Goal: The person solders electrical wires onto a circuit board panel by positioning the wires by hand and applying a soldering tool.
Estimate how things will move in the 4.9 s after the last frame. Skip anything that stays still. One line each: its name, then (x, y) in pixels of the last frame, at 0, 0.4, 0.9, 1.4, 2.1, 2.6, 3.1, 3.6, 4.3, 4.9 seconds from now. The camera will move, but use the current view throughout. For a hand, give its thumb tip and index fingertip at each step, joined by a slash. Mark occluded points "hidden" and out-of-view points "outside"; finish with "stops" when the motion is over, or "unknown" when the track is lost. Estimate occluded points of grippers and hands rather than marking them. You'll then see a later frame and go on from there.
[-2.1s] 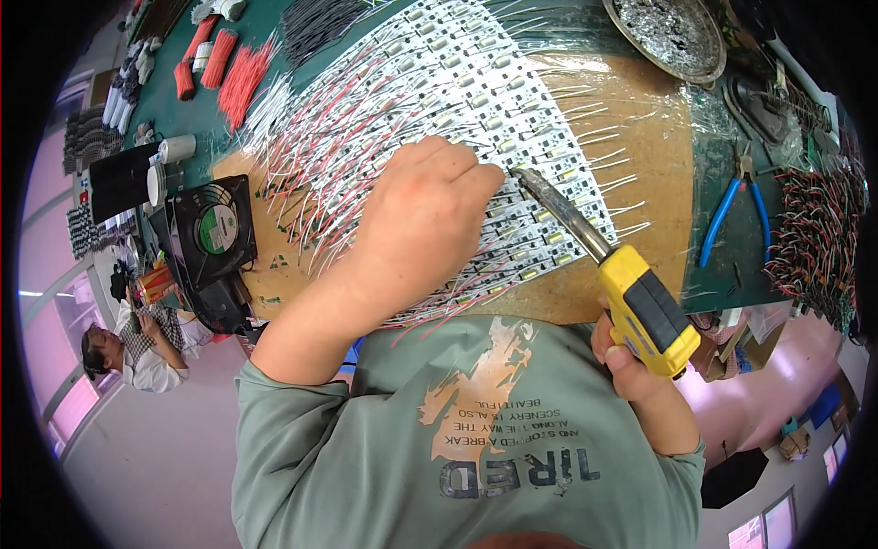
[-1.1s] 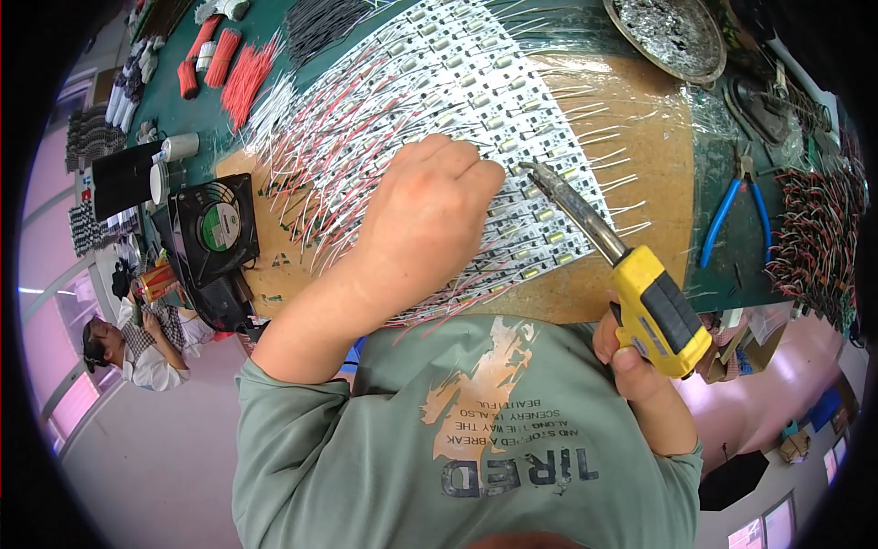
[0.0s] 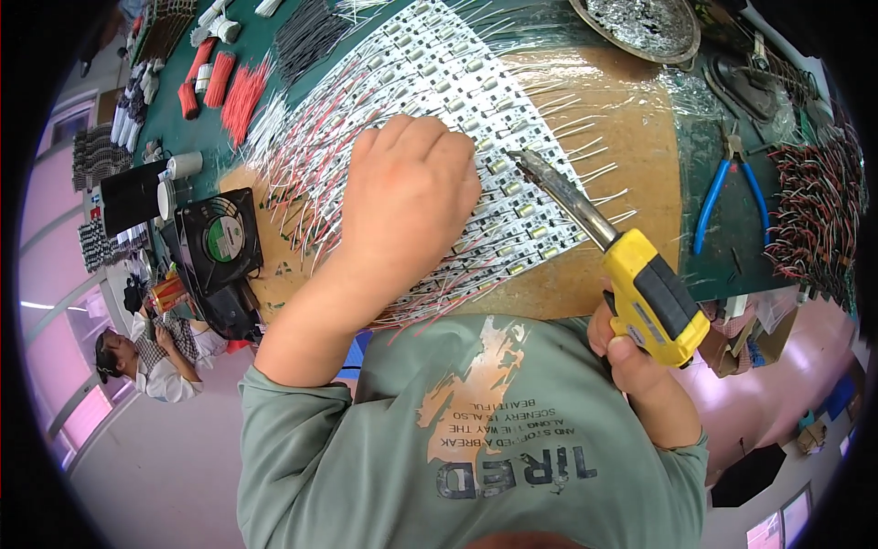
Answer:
yellow soldering gun: (638, 272) (640, 299) (627, 305) (625, 304) (639, 308) (636, 318) (630, 327) (628, 328) (625, 326) (642, 342)
left hand: (462, 168)/(460, 160) (464, 214)/(485, 200) (472, 222)/(487, 198) (479, 225)/(488, 203) (478, 227)/(485, 208) (474, 241)/(493, 216) (471, 235)/(495, 223) (480, 228)/(498, 221) stops
right hand: (603, 337)/(602, 330) (594, 365)/(604, 359) (588, 364)/(598, 358) (586, 362)/(597, 358) (598, 362)/(606, 362) (598, 373)/(608, 366) (594, 379)/(606, 370) (590, 379)/(604, 375) (585, 378)/(605, 377) (605, 397)/(604, 367)

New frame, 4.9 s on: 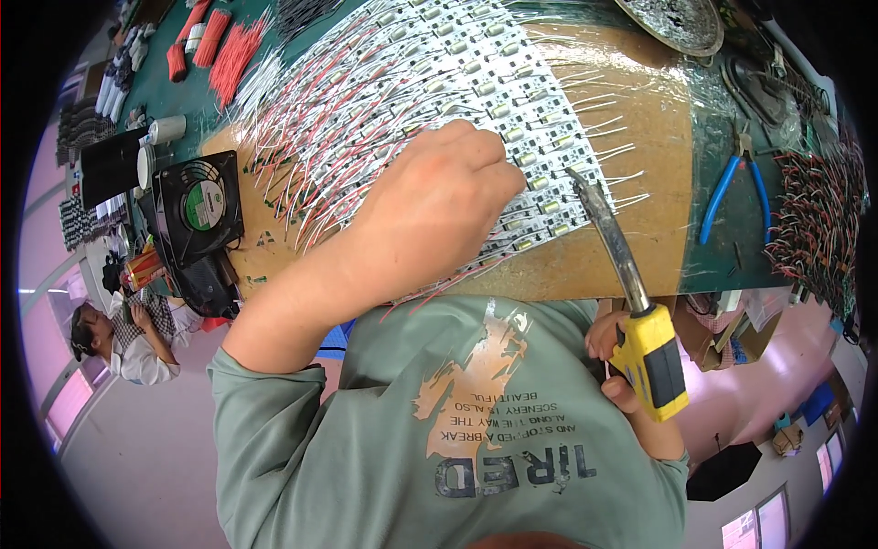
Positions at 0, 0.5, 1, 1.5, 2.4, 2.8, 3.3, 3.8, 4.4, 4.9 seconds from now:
yellow soldering gun: (645, 329) (630, 338) (625, 335) (626, 334) (630, 344) (626, 354) (621, 351) (619, 350) (717, 273) (768, 151)
left hand: (488, 194)/(506, 187) (492, 229)/(517, 220) (498, 230)/(517, 219) (498, 231)/(517, 220) (500, 227)/(516, 217) (509, 244)/(518, 238) (520, 240)/(520, 238) (521, 241)/(520, 239) (517, 239)/(519, 235) (338, 69)/(330, 55)
right hand: (608, 384)/(604, 353) (592, 389)/(597, 348) (587, 383)/(595, 347) (590, 379)/(597, 361) (591, 392)/(598, 367) (592, 397)/(599, 357) (584, 395)/(597, 355) (584, 392)/(594, 362) (666, 331)/(676, 257) (735, 176)/(729, 134)

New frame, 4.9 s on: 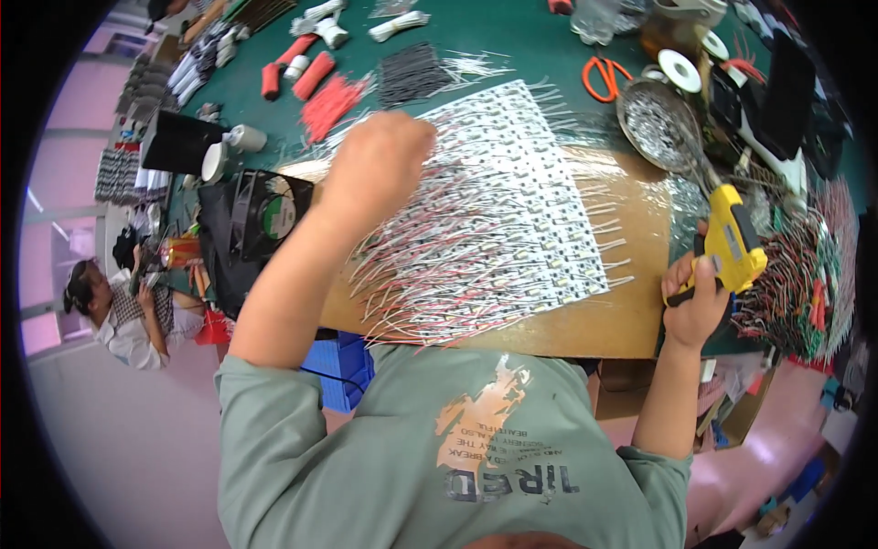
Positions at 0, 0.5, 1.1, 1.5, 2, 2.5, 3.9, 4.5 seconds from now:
yellow soldering gun: (726, 233) (701, 233) (699, 229) (698, 228) (699, 231) (695, 230) (693, 202) (559, 157)
small bunch of red wires: hidden hidden hidden (320, 106) (372, 82) hidden (470, 112) (474, 116)
left hand: (427, 149)/(423, 136) (313, 99)/(311, 100) (324, 107)/(317, 101) (323, 105)/(312, 99) (351, 78)/(347, 80) (384, 104)/(378, 100) (456, 117)/(465, 111) (460, 120)/(469, 113)
right hand: (698, 256)/(697, 226) (675, 261)/(680, 230) (672, 260)/(675, 228) (670, 260)/(673, 226) (671, 261)/(674, 228) (666, 261)/(670, 230) (666, 248)/(669, 206) (542, 207)/(547, 184)

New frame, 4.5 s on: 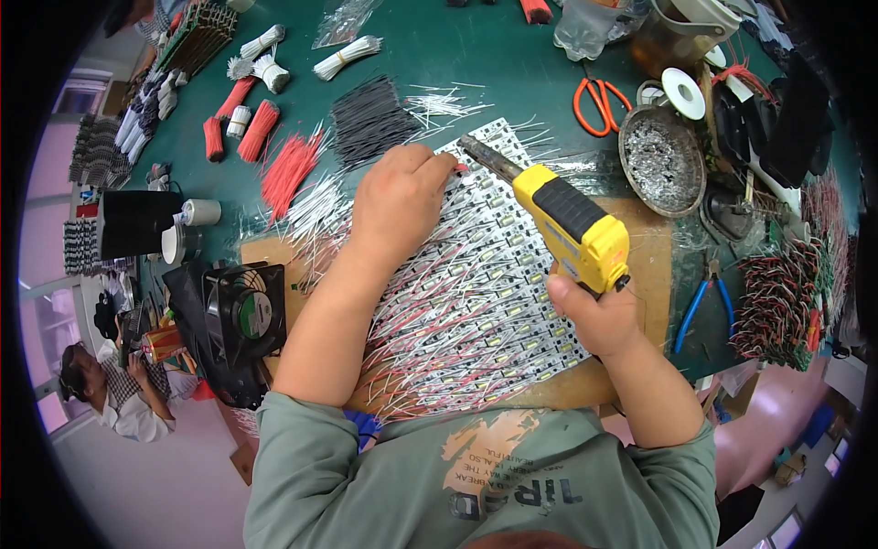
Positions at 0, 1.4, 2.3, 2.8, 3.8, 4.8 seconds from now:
yellow soldering gun: (562, 220) (554, 216) (576, 245) (565, 242) (590, 261) (572, 266)
small bunch of red wires: (457, 167) hidden (467, 187) (467, 186) (477, 198) (475, 200)
right hand: (548, 285)/(549, 249) (542, 275)/(543, 244) (558, 308)/(558, 274) (552, 301)/(551, 271) (569, 324)/(573, 302) (558, 327)/(561, 293)

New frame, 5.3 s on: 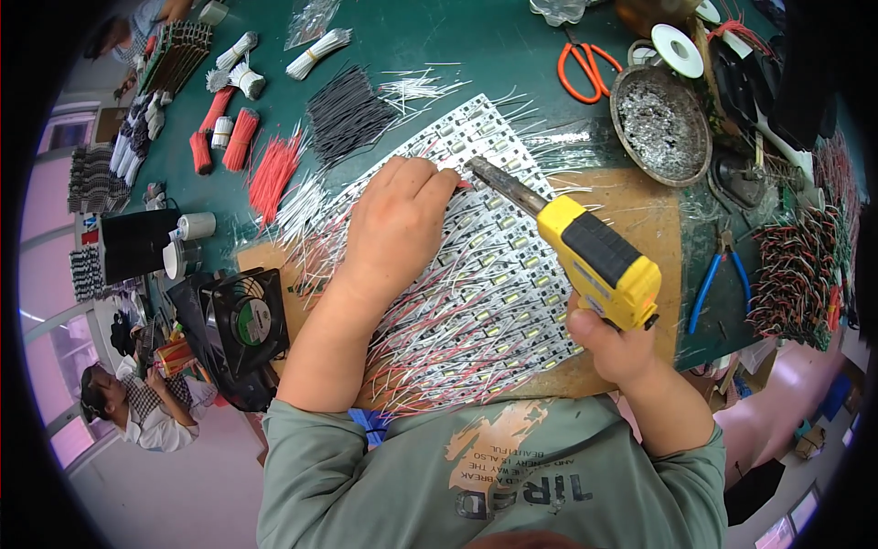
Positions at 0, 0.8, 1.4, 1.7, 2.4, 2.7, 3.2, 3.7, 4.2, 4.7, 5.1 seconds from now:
yellow soldering gun: (587, 253) (590, 273) (581, 271) (597, 269) (594, 275) (598, 274) (589, 273) (578, 270) (603, 273) (579, 269) (626, 266)
small bunch of red wires: (461, 184) (472, 205) stops
left hand: (439, 193)/(452, 180) (451, 212)/(461, 201) (453, 210)/(463, 199) (452, 211)/(464, 199) (454, 210)/(461, 202) (451, 209)/(460, 198) (443, 207)/(455, 197) stops
right hand: (565, 326)/(569, 296) (569, 340)/(578, 321) (566, 331)/(573, 308) (576, 337)/(579, 306) (573, 344)/(579, 312) (574, 340)/(580, 310) (569, 339)/(577, 322) (567, 334)/(568, 301) (577, 339)/(582, 306) (566, 333)/(566, 298) (596, 335)/(601, 301)

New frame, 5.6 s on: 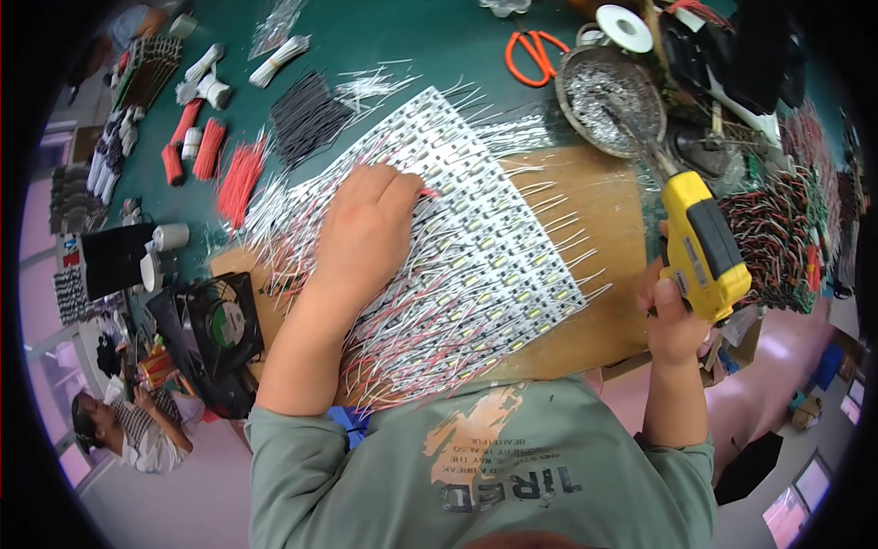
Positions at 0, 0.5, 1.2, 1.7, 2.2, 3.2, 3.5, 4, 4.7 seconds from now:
yellow soldering gun: (696, 231) (574, 272) (556, 275) (559, 273) (554, 273) (554, 272) (550, 272) (588, 287) (574, 301)
small bunch of red wires: (428, 192) (434, 208) (441, 218) (440, 219) (442, 219) (439, 219) (440, 218) (438, 218) (457, 242)
left hand: (404, 199)/(413, 189) (414, 212)/(426, 198) (421, 221)/(435, 208) (419, 222)/(432, 209) (421, 222)/(434, 209) (416, 221)/(433, 211) (415, 225)/(432, 210) (417, 221)/(432, 209) (436, 240)/(449, 228)
right hand: (654, 282)/(669, 225) (556, 347)/(558, 319) (540, 347)/(543, 306) (543, 338)/(549, 310) (540, 337)/(548, 313) (541, 337)/(549, 325) (541, 335)/(548, 315) (561, 366)/(561, 322) (554, 367)/(556, 321)

